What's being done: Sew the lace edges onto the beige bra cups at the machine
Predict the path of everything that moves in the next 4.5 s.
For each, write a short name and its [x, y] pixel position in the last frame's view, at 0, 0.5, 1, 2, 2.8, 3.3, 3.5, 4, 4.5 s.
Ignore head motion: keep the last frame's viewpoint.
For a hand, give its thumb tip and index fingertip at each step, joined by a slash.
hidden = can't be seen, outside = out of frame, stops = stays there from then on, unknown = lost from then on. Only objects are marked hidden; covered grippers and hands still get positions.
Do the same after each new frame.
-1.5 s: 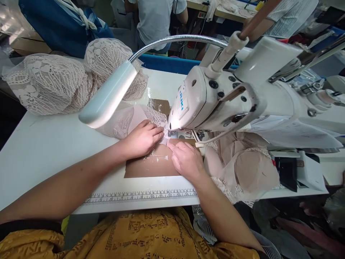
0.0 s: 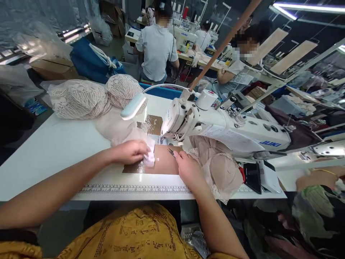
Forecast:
beige lace bra cup: [142, 145] [140, 162] [142, 171] [141, 172] [139, 175] [139, 177] [139, 177] [144, 175] [145, 177]
small metal thread snips: [173, 153] [179, 163] [165, 152] [155, 152] [153, 153] [151, 154] [151, 155] [158, 153] [157, 153]
left hand: [144, 155]/[149, 158] [143, 148]/[148, 133] [150, 157]/[149, 155] [152, 154]/[149, 158] [152, 158]/[144, 161] [149, 159]/[138, 160] [149, 160]/[139, 161] [139, 161]/[147, 156] [139, 152]/[144, 148]
right hand: [183, 163]/[175, 153] [176, 163]/[173, 156] [157, 155]/[157, 152] [153, 155]/[152, 152] [151, 154]/[150, 154] [151, 157]/[150, 155] [150, 156]/[149, 155] [152, 156]/[154, 158] [150, 154]/[152, 158]

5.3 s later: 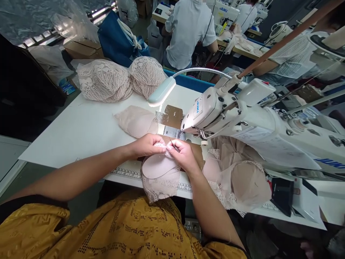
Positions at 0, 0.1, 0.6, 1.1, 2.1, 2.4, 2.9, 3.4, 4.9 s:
beige lace bra cup: [160, 173] [160, 173] [159, 173] [158, 174] [158, 171] [156, 171] [169, 180] stops
beige lace bra cup: [137, 121] [137, 121] [137, 121] [137, 121] [137, 121] [140, 124] [141, 150] stops
small metal thread snips: [175, 146] [176, 145] [177, 148] [170, 148] [179, 149] [153, 163] [182, 149] [169, 137] [168, 135]
left hand: [167, 151]/[163, 150] [169, 151]/[165, 151] [167, 148]/[167, 149] [167, 151]/[166, 153] [160, 148]/[157, 150] [153, 124]/[157, 114] [154, 131]/[153, 133] [157, 140]/[159, 137] [160, 138]/[161, 139]
right hand: [167, 145]/[169, 150] [169, 143]/[170, 148] [172, 150]/[170, 146] [168, 151]/[164, 148] [169, 149]/[170, 142] [159, 162]/[153, 164] [175, 152]/[172, 150] [162, 137]/[162, 141] [169, 134]/[165, 131]

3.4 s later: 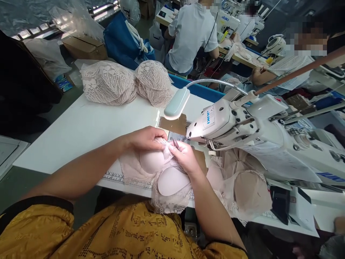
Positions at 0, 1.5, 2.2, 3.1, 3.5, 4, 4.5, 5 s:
beige lace bra cup: [147, 158] [149, 158] [149, 159] [148, 163] [158, 154] [168, 149] [169, 145] [169, 140]
small metal thread snips: [176, 145] [175, 143] [171, 144] [173, 148] [185, 153] [189, 160] [183, 157] [182, 157]
left hand: [163, 148]/[165, 144] [167, 147]/[167, 147] [168, 146]/[167, 147] [168, 149]/[167, 151] [157, 135]/[154, 135] [172, 154]/[174, 148] [177, 149]/[181, 143] [175, 147]/[182, 139]
right hand: [169, 146]/[168, 149] [176, 143]/[171, 138] [169, 146]/[167, 144] [166, 149]/[171, 148] [181, 154]/[178, 154] [185, 158]/[187, 165] [184, 158]/[179, 149] [181, 158]/[180, 147]

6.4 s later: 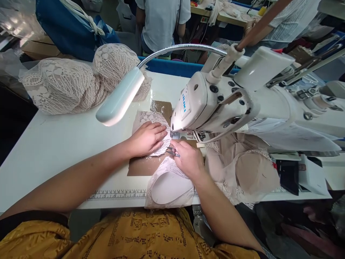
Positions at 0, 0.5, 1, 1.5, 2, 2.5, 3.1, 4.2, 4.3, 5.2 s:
beige lace bra cup: [170, 186] [170, 186] [170, 186] [170, 186] [170, 186] [170, 186] [170, 186] [166, 183] [165, 183] [80, 62]
beige lace bra cup: [152, 132] [152, 130] [151, 128] [149, 127] [147, 128] [146, 127] [146, 126] [121, 142] [118, 141] outside
small metal thread snips: [174, 153] [172, 157] [172, 152] [173, 154] [173, 153] [177, 153] [173, 154] [188, 176] [182, 171] [100, 61]
left hand: [163, 142]/[168, 133] [163, 151]/[170, 148] [166, 152]/[170, 145] [165, 152]/[168, 147] [165, 154]/[169, 149] [164, 157]/[167, 153] [165, 153]/[169, 149] [131, 136]/[134, 131] [116, 133]/[115, 126] outside
right hand: [176, 151]/[170, 141] [175, 155]/[167, 146] [176, 151]/[170, 142] [179, 154]/[169, 144] [179, 152]/[171, 144] [181, 152]/[172, 143] [178, 152]/[170, 142] [182, 183]/[186, 181] [177, 172]/[182, 177] [82, 64]/[85, 65]

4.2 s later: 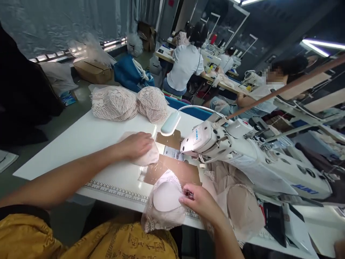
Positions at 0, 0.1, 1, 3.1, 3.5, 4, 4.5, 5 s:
beige lace bra cup: [165, 200] [164, 198] [135, 93] hidden hidden hidden hidden hidden
beige lace bra cup: [141, 150] [138, 149] [89, 85] hidden hidden hidden hidden hidden
small metal thread snips: [188, 193] [185, 186] [158, 101] hidden [200, 198] [180, 172] [158, 173] [156, 173]
beige lace bra cup: hidden hidden hidden [179, 220] [123, 228] outside [74, 145] [123, 187]
beige lace bra cup: hidden hidden hidden [190, 192] [173, 192] [162, 207] [106, 152] [99, 156]
left hand: [151, 147]/[152, 144] [139, 142]/[138, 137] [80, 82]/[80, 81] unknown
right hand: [183, 198]/[186, 197] [180, 187]/[183, 192] [148, 100]/[145, 99] [195, 217]/[189, 207] [197, 195]/[193, 186] [181, 179]/[173, 170] [164, 188]/[155, 179] [154, 178]/[148, 168]

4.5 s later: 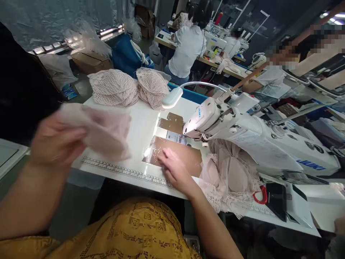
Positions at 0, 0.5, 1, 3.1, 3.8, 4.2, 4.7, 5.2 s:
small metal thread snips: [161, 155] [155, 152] [139, 154] hidden [202, 167] stops
beige lace bra cup: [78, 119] [128, 164] [126, 170] hidden [169, 189] [165, 187] [169, 175] [166, 170]
beige lace bra cup: [109, 135] [103, 139] stops
left hand: [101, 130]/[104, 119] [136, 161]/[143, 147] [133, 169]/[142, 152] [155, 206]/[169, 178] [159, 200]/[171, 197] [166, 179]/[177, 149] [170, 163]/[168, 171] [166, 146]/[154, 159]
right hand: [167, 167]/[158, 160] [157, 155]/[151, 148] [142, 156]/[139, 153] unknown

